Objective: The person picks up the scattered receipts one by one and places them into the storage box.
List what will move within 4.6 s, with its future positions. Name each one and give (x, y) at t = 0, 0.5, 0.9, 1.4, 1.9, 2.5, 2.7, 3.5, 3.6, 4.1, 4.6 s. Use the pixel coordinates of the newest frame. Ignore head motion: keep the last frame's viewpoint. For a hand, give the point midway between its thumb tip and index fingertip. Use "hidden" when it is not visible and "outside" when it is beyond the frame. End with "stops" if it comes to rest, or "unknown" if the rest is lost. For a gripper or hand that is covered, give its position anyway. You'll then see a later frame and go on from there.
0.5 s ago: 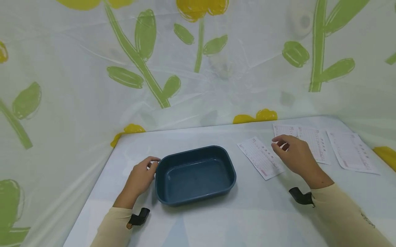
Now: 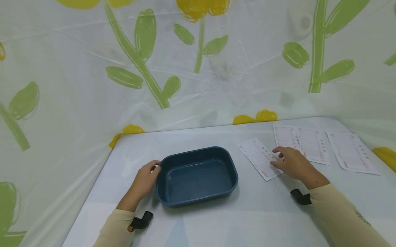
dark blue plastic storage box: (197, 176) (203, 177) (207, 177) (210, 177) (211, 177) stops
white receipt with red print: (260, 159) (258, 158) (259, 158) (259, 157) (259, 157) (258, 161) (257, 158) (254, 148) (254, 148) (254, 143) (253, 140)
left hand: (160, 165) (165, 165) (170, 166) (171, 168) (173, 171) stops
right hand: (271, 160) (269, 162) (268, 162) (269, 164) (270, 165) (268, 164) (268, 161) (271, 149) (272, 148) (273, 144) (272, 143)

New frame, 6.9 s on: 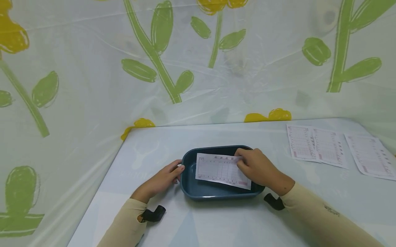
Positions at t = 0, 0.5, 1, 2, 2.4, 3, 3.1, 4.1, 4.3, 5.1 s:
white receipt with red print: (223, 170) (224, 175) (224, 177) stops
right hand: (236, 162) (235, 166) (235, 168) (233, 171) (233, 172) (233, 172) (233, 172) (238, 153) (253, 148) (302, 139)

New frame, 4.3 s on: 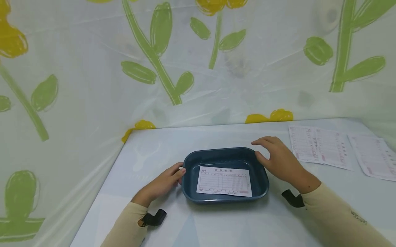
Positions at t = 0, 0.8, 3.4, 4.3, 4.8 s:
white receipt with red print: (334, 149) (334, 149) hidden (320, 139) (314, 132)
right hand: (254, 150) (305, 140) unknown

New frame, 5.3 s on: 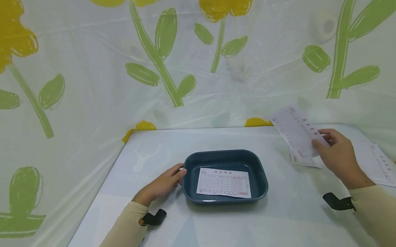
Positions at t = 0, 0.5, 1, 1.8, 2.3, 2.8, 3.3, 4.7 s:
white receipt with red print: (298, 132) (285, 135) (272, 140) (242, 158) (228, 167) (225, 176) (225, 182) (224, 186)
left hand: (187, 169) (187, 169) (186, 170) (186, 168) (186, 168) (187, 169) (186, 168) (190, 158)
right hand: (315, 136) (303, 138) (289, 143) (258, 153) (242, 160) (235, 167) (233, 172) (230, 179)

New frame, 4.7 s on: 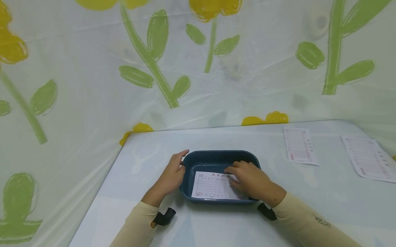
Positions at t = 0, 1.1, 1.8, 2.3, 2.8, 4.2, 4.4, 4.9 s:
white receipt with red print: (300, 145) (300, 145) (300, 145) (300, 145) (294, 143) hidden (292, 143) (293, 144)
right hand: (226, 179) (281, 147) (301, 147) (304, 150) (304, 150) unknown

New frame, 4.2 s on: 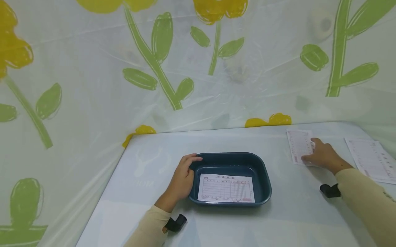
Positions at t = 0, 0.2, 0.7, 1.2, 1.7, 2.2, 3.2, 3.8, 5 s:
white receipt with red print: hidden (301, 147) (302, 147) (301, 148) (299, 146) (296, 145) (271, 155) (248, 177) (225, 183)

